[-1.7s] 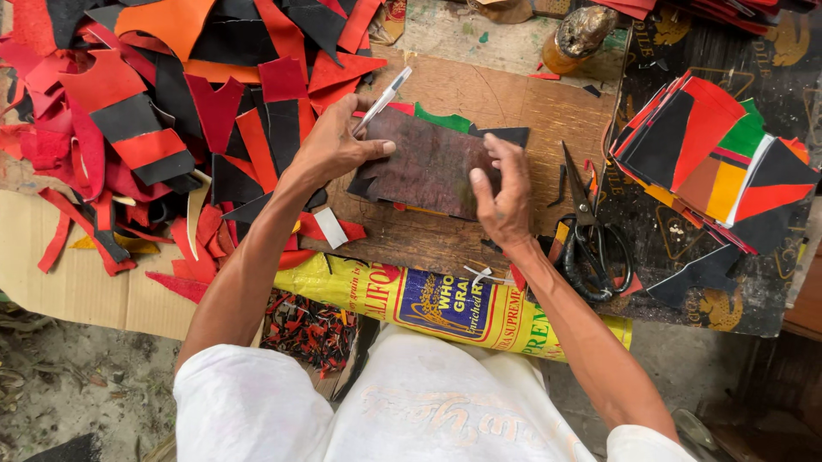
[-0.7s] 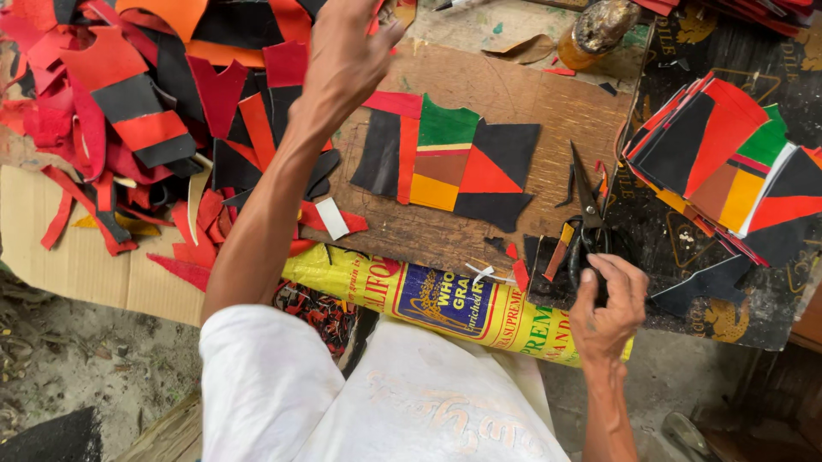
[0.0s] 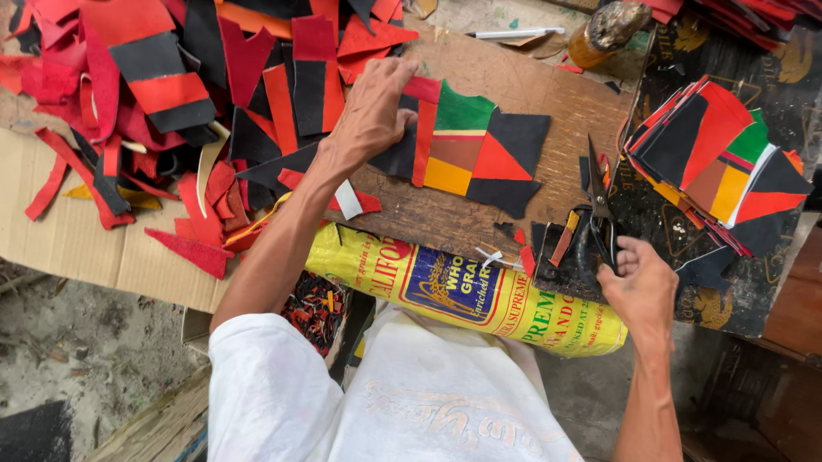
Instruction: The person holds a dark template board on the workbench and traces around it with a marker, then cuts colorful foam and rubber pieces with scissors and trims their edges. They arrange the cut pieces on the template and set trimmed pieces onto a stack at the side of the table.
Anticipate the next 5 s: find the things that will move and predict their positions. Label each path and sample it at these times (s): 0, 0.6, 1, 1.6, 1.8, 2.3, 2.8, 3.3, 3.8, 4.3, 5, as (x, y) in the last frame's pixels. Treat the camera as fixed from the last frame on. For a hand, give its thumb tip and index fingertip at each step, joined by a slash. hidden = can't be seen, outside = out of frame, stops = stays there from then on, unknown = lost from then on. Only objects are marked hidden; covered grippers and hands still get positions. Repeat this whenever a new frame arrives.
large black-handled scissors: (601, 216) (487, 244) (473, 223) (461, 245) (466, 242) (484, 242) (515, 240) (521, 232) (483, 247) (481, 235) (470, 238)
patchwork panel with green, brown, yellow and pink stripes: (430, 139) (430, 139) (430, 139) (430, 139) (430, 139) (418, 130) (428, 123) (438, 94) (445, 87) (444, 110) (442, 115)
left hand: (408, 112)/(413, 60) (406, 122)/(419, 66) (402, 123)/(418, 68) (419, 91)/(417, 75) (415, 98)/(429, 77) (392, 76)/(409, 62) (439, 101)/(441, 72) (445, 131)/(435, 124) (460, 144)/(462, 135) (462, 164)/(467, 160) (462, 170)/(461, 167)
right hand: (603, 267)/(622, 240) (451, 264)/(462, 285) (439, 238)/(451, 258) (435, 258)/(444, 271) (438, 257)/(447, 270) (442, 259)/(455, 273) (474, 263)/(481, 276) (482, 254)/(492, 265) (473, 265)/(480, 263) (468, 245)/(477, 246) (462, 246)/(469, 244)

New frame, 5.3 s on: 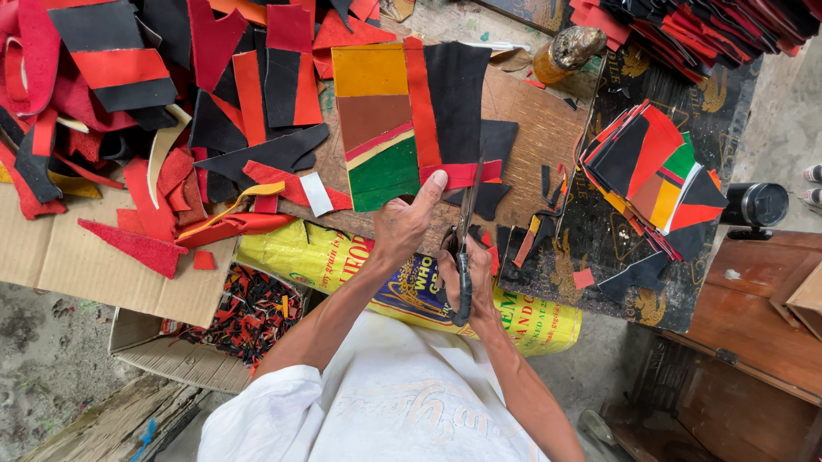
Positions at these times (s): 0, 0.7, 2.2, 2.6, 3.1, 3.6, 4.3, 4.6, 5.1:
large black-handled scissors: (464, 236) (486, 229) (486, 220) (543, 195) (553, 190) (516, 219) (483, 224) (473, 232) (472, 233)
patchwork panel with green, brown, yellow and pink stripes: (411, 122) (398, 123) (433, 172) (424, 166) (445, 148) (434, 117) (437, 130) (426, 115) (427, 118)
left hand: (440, 176)/(439, 175) (422, 176)/(418, 172) (442, 222)/(442, 221) (405, 216)/(408, 170) (379, 219)/(417, 163) (445, 168)/(430, 147) (455, 179)/(438, 152) (456, 160)/(439, 140) (455, 162)/(442, 145)
right hand: (442, 252)/(443, 256) (451, 243)/(453, 252) (458, 231)/(460, 228) (515, 201)/(501, 212) (494, 195)/(495, 195) (472, 232)/(479, 231) (454, 239)/(454, 240) (443, 252)/(448, 252) (447, 251)/(448, 261)

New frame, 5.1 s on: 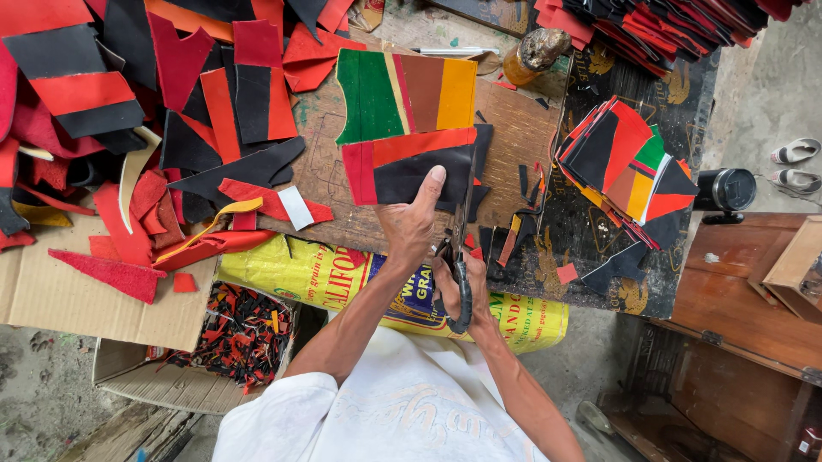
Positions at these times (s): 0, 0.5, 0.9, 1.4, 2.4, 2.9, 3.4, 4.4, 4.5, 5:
large black-handled scissors: (460, 239) (465, 234) (468, 235) (464, 240) (497, 244) (507, 244) (513, 247) (493, 230) (490, 231) (483, 234)
patchwork panel with green, brown, yellow and pink stripes: (407, 128) (399, 134) (413, 152) (415, 164) (342, 95) stops
black panel with red triangle: (482, 160) (482, 160) (482, 160) (482, 160) (482, 160) (482, 160) (500, 165) (464, 169) (459, 170) (447, 178)
left hand: (438, 171)/(424, 155) (430, 174)/(415, 158) (440, 193)/(430, 187) (438, 202)/(426, 187) (433, 200)/(426, 181) (437, 105)/(438, 68) (471, 173)/(462, 139) (465, 202)/(462, 199) (462, 201)/(459, 203) (454, 209)/(452, 231)
right hand: (436, 258)/(438, 268) (432, 261)/(439, 268) (437, 257)/(442, 253) (437, 254)/(438, 259) (472, 258)/(480, 276) (481, 259)/(487, 274) (484, 261)/(490, 275) (466, 246)/(467, 248) (463, 245)/(463, 243) (464, 249)/(459, 255)

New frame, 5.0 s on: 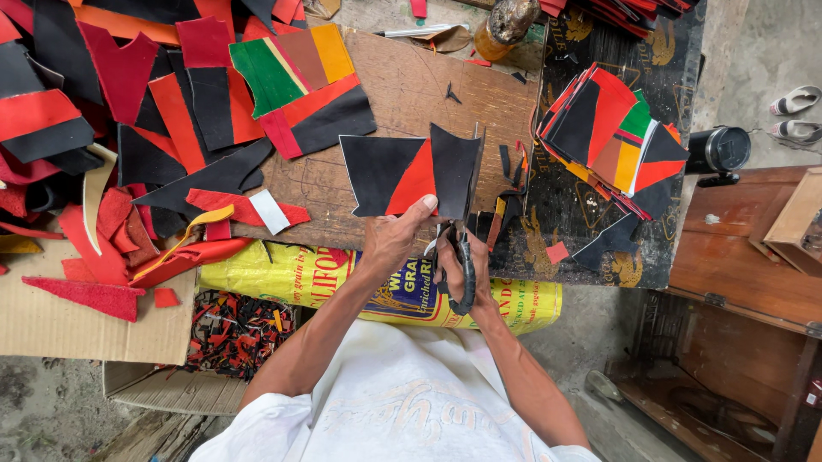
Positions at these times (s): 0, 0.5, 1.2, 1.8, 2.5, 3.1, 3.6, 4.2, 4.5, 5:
large black-handled scissors: (461, 225) (470, 226) (471, 228) (457, 230) (458, 233) (454, 232) (472, 237) (477, 176) (498, 178) (498, 178)
patchwork panel with green, brown, yellow and pink stripes: (303, 92) (303, 92) (303, 92) (303, 92) (303, 92) (303, 92) (303, 92) (303, 92) (311, 79) (274, 39)
black panel with red triangle: (411, 173) (388, 149) (403, 103) (416, 111) (419, 118) (417, 121) (411, 139) (409, 120) (409, 120) (416, 117)
left hand: (429, 202)/(430, 224) (410, 184)/(404, 161) (418, 156)/(417, 132) (425, 164)/(424, 144) (429, 172)/(427, 155) (427, 173)/(426, 153) (424, 189)/(425, 164) (284, 111)/(232, 68) (312, 117)/(257, 92) (235, 68)/(196, 44)
right hand: (442, 242)/(439, 249) (438, 242)/(441, 256) (439, 257)/(434, 240) (423, 256)/(433, 253) (434, 262)/(437, 266) (428, 256)/(435, 275) (442, 244)/(446, 267) (470, 205)/(484, 190) (430, 160)/(446, 139) (407, 158)/(457, 98)

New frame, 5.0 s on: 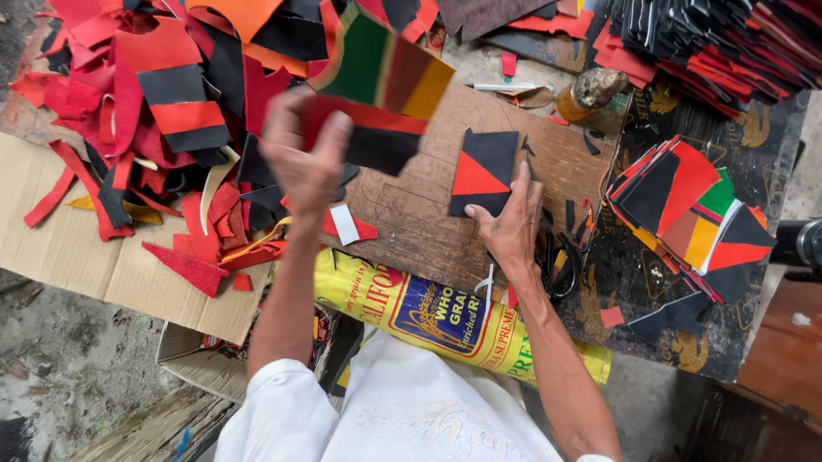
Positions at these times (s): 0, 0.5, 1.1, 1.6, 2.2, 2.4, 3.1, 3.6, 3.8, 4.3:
dark brown template board: (488, 13) (488, 13) (488, 13) (488, 13) (488, 13) (488, 13) (488, 13) outside outside (423, 99)
large black-handled scissors: (550, 241) (550, 241) (550, 241) (550, 241) (550, 241) (550, 241) (550, 241) (558, 172) (552, 167) (547, 170)
patchwork panel with green, brown, yellow and pink stripes: (372, 92) (400, 157) (484, 124) (685, 182) (677, 195) stops
black panel with red triangle: (484, 173) (481, 173) (561, 192) (771, 261) (737, 251) stops
left hand: (340, 118)/(315, 97) (383, 128)/(371, 99) (526, 115)/(538, 72) (744, 169)/(778, 144) (757, 182)/(791, 163) (752, 183)/(784, 164) (608, 50)/(610, 34) outside outside outside
right hand: (469, 210)/(527, 163) (487, 203)/(516, 165) (640, 223)/(649, 212) outside outside outside outside (574, 165)/(577, 152) (571, 157)/(573, 145) (564, 149)/(566, 137)

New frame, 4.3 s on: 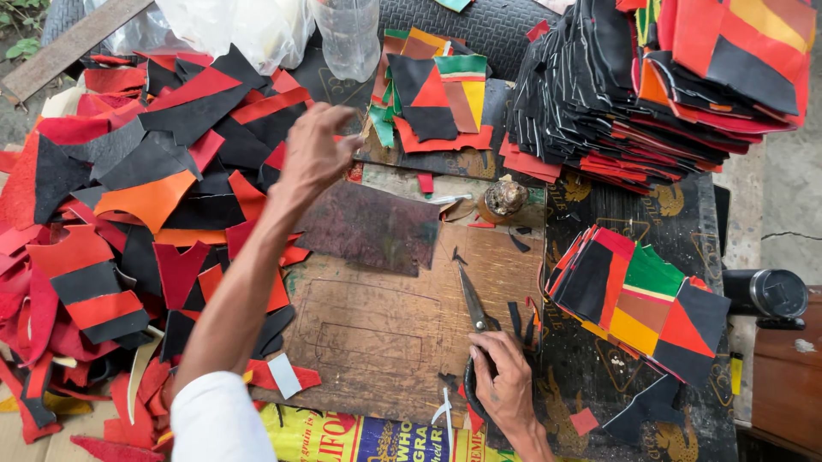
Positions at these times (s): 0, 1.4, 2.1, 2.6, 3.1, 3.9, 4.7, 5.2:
large black-handled scissors: (482, 326) (473, 426) stops
patchwork panel with red and yellow triangles: (437, 96) (391, 296) (349, 422) (351, 413) (358, 418) (353, 433) (344, 413) (344, 413)
left hand: (356, 141)/(348, 117) (338, 320)/(352, 281) outside/(296, 430) outside outside outside/(290, 450) (282, 337)/(277, 302) unknown
right hand: (474, 349)/(474, 337) (489, 392)/(486, 356) outside/(385, 443) outside outside outside/(416, 444) outside outside

